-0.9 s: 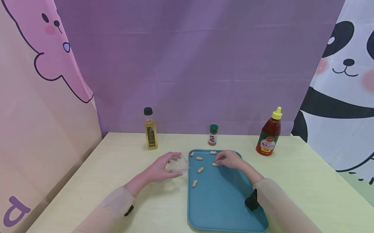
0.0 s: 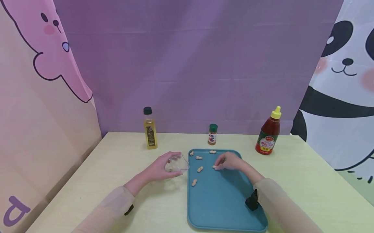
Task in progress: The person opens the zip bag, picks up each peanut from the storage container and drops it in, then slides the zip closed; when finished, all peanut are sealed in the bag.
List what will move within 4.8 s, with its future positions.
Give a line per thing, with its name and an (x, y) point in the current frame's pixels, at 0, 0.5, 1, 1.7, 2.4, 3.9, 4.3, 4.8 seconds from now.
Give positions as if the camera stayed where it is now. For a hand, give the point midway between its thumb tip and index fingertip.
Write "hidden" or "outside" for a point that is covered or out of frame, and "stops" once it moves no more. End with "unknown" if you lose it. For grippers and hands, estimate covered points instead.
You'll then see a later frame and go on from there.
peanut in shell: (215, 167) (215, 164) (206, 159) (186, 162) hidden hidden hidden hidden
peanut in shell: (213, 152) (213, 152) (213, 152) hidden hidden hidden (213, 155) (211, 160)
right hand: (221, 165) (220, 163) (212, 159) (194, 161) (195, 160) (217, 150) (219, 152) (217, 157)

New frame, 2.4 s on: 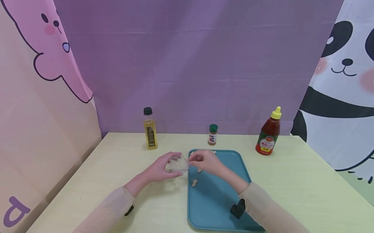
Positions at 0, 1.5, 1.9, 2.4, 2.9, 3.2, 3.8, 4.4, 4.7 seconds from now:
peanut in shell: hidden hidden (213, 155) (211, 160) (211, 162) (211, 163) (211, 166) (203, 160) (192, 161)
right hand: (196, 160) (217, 151) (219, 152) (217, 157) (218, 159) (218, 161) (219, 164) (210, 160) (200, 160)

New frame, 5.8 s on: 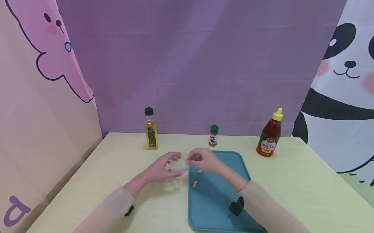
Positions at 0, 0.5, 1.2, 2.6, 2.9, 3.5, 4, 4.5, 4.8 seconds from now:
peanut in shell: (200, 171) (200, 171) (201, 172) (202, 167) (197, 163) (186, 162) hidden hidden hidden
right hand: (194, 160) (203, 159) (208, 167) (209, 166) (204, 162) (194, 162) (194, 162) (197, 164) (201, 170)

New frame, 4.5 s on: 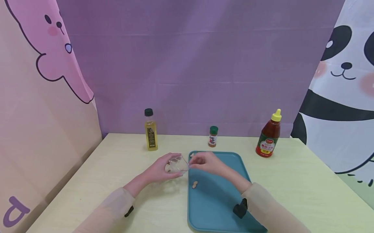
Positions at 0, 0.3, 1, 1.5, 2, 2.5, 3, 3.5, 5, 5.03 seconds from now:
peanut in shell: (195, 184) (195, 184) (195, 186) (194, 185) (196, 186) (195, 169) (186, 163) hidden hidden hidden
right hand: (197, 164) (200, 171) (202, 180) (203, 181) (204, 182) (203, 169) (195, 162) (192, 162) (203, 156) (203, 157)

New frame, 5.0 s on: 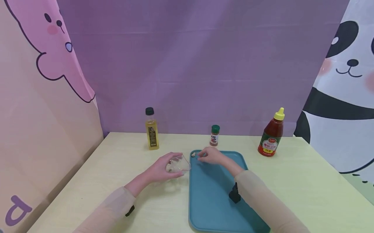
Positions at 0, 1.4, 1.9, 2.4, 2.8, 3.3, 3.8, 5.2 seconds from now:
peanut in shell: (200, 159) (199, 164) (195, 157) (186, 161) hidden hidden hidden hidden
peanut in shell: (193, 155) (193, 155) (193, 155) (193, 155) (193, 155) (193, 155) (193, 155) (195, 164)
right hand: (204, 156) (207, 162) (201, 157) (193, 160) (190, 159) (195, 152) (201, 149) (203, 162)

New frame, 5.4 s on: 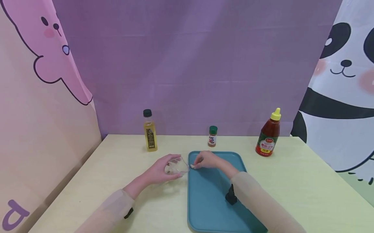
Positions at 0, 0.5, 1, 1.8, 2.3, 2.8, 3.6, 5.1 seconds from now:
clear zip bag: (176, 168) (177, 168) (176, 167) (175, 167) (175, 167) (175, 167) (173, 174) (204, 161)
peanut in shell: (193, 166) (194, 165) (192, 160) (181, 162) hidden hidden hidden hidden
left hand: (189, 163) (189, 163) (189, 163) (188, 162) (189, 162) (188, 160) (181, 154) (199, 147)
right hand: (201, 165) (202, 164) (200, 160) (190, 162) (192, 160) (192, 168) (192, 164) (219, 142)

